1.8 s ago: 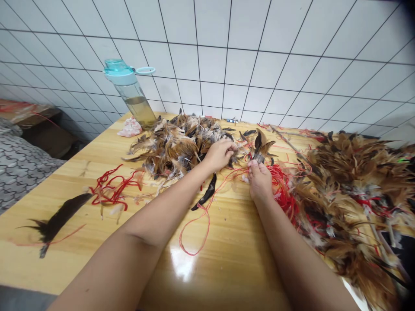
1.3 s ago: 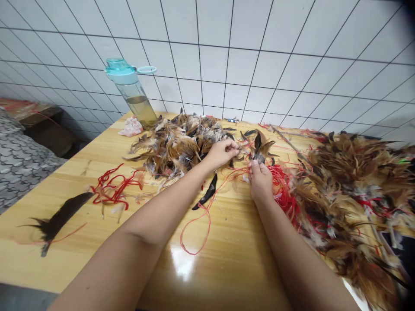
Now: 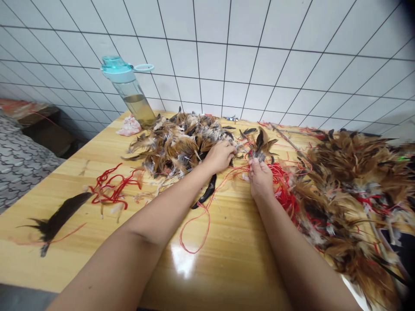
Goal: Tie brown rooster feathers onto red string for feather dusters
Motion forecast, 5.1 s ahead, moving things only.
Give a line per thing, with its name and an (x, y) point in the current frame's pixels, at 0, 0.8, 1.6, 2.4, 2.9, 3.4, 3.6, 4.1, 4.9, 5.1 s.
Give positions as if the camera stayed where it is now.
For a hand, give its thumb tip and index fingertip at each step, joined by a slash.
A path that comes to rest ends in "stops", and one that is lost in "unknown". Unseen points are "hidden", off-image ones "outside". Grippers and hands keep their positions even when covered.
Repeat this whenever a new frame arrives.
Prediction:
small bunch of brown feathers: (261, 148) (260, 149) (254, 149) (259, 149) (256, 148) (251, 149) (251, 149) (255, 148) stops
left hand: (232, 154)/(236, 154) (236, 154)/(239, 156) (240, 154)/(243, 154) (249, 161)/(248, 161) (251, 160)/(246, 157) (249, 162)/(240, 158) (248, 163)/(240, 158) (247, 162)/(243, 160) (243, 159)/(245, 160) (230, 150)/(235, 150)
right hand: (253, 155)/(250, 163) (253, 156)/(250, 164) (247, 157)/(245, 164) (253, 155)/(252, 167) (248, 157)/(248, 166) (242, 159)/(242, 168) (242, 160)/(241, 167) (246, 158)/(245, 166) stops

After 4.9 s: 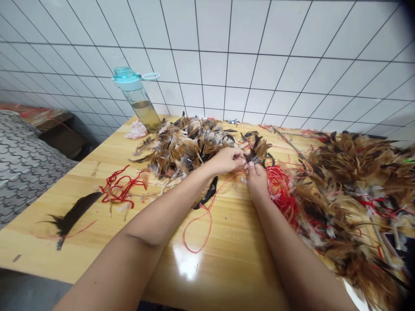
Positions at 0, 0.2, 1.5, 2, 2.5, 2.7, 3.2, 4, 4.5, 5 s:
small bunch of brown feathers: (258, 150) (255, 149) (257, 154) (255, 153) (254, 153) (255, 152) (258, 153) (255, 154) (245, 154) (254, 153)
left hand: (244, 161)/(245, 163) (231, 152)/(235, 152) (230, 153)/(227, 160) (226, 156)/(237, 154) (231, 150)/(232, 150) (234, 155)/(234, 155) (228, 163)/(234, 162) (238, 165)/(237, 168) (238, 164)/(237, 167) (234, 157)/(237, 152)
right hand: (248, 160)/(246, 169) (248, 159)/(245, 168) (252, 164)/(249, 172) (248, 164)/(246, 174) (247, 164)/(245, 173) (248, 162)/(246, 172) (251, 162)/(248, 171) (248, 163)/(245, 172) (243, 167)/(240, 174) unknown

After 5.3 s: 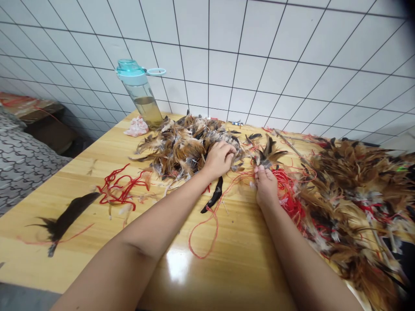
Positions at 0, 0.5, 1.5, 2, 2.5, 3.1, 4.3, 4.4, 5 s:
small bunch of brown feathers: (268, 155) (266, 156) (256, 156) (262, 155) (263, 156) (259, 156) (252, 155) (250, 155) (263, 155)
left hand: (231, 155)/(235, 154) (230, 165)/(231, 166) (246, 163)/(243, 164) (237, 167)/(238, 166) (239, 164)/(244, 164) (243, 163)/(244, 166) (244, 165)/(243, 166) (245, 166)/(244, 167) (231, 157)/(232, 156)
right hand: (259, 163)/(256, 171) (257, 164)/(254, 172) (247, 168)/(245, 173) (254, 165)/(251, 173) (256, 166)/(252, 173) (252, 166)/(249, 173) (248, 168)/(244, 173) (245, 169)/(243, 173) (255, 163)/(252, 172)

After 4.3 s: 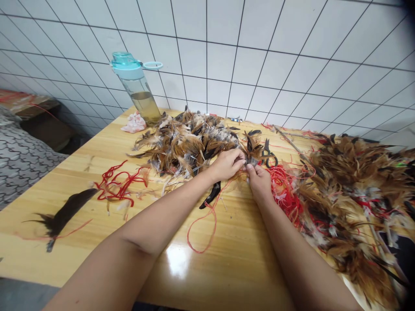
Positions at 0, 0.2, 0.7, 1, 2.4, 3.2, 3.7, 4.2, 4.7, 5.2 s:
small bunch of brown feathers: (252, 151) (249, 151) (263, 151) (260, 151) (259, 151) (260, 151) (254, 151) (259, 150) (271, 152) (266, 151)
left hand: (243, 161)/(242, 162) (244, 161)/(243, 162) (230, 153)/(232, 152) (230, 157)/(230, 158) (240, 164)/(240, 166) (240, 160)/(243, 162) (241, 160)/(242, 165) (237, 157)/(239, 157) (241, 164)/(238, 169) (237, 162)/(236, 159)
right hand: (247, 164)/(243, 170) (244, 165)/(242, 169) (254, 159)/(251, 168) (252, 160)/(250, 169) (252, 161)/(249, 170) (253, 162)/(248, 170) (247, 164)/(244, 171) (250, 161)/(249, 169) (262, 159)/(257, 167) unknown

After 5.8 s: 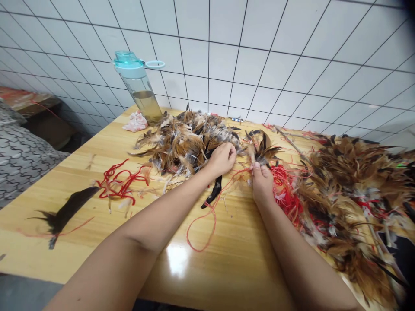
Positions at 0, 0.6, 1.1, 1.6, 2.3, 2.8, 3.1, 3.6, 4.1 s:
small bunch of brown feathers: (263, 151) (264, 151) (256, 152) (256, 151) (253, 153) (247, 158) (248, 155) (249, 151) (253, 152)
left hand: (234, 154)/(235, 156) (247, 164)/(243, 162) (247, 166)/(244, 164) (247, 167)/(245, 163) (248, 167)/(242, 166) (247, 170)/(240, 172) (248, 169)/(240, 170) (251, 167)/(242, 169) (254, 171)/(244, 169)
right hand: (256, 161)/(251, 169) (256, 160)/(252, 169) (249, 164)/(246, 171) (248, 164)/(243, 166) (245, 166)/(244, 175) (239, 168)/(239, 180) (240, 167)/(237, 176) (241, 166)/(237, 174) (243, 166)/(240, 174)

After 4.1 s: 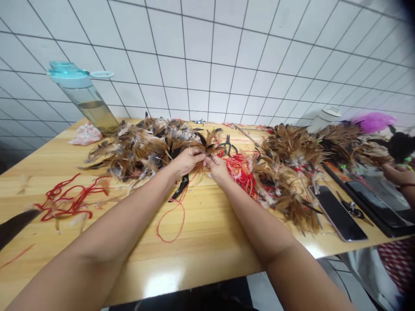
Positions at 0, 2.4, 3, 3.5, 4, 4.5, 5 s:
short piece of red string: hidden (99, 188) (65, 166) (67, 165) (47, 169) (24, 172) (38, 163)
left hand: (212, 157)/(205, 159) (97, 181)/(94, 182) (70, 153)/(67, 155) (67, 148)/(60, 151) unknown

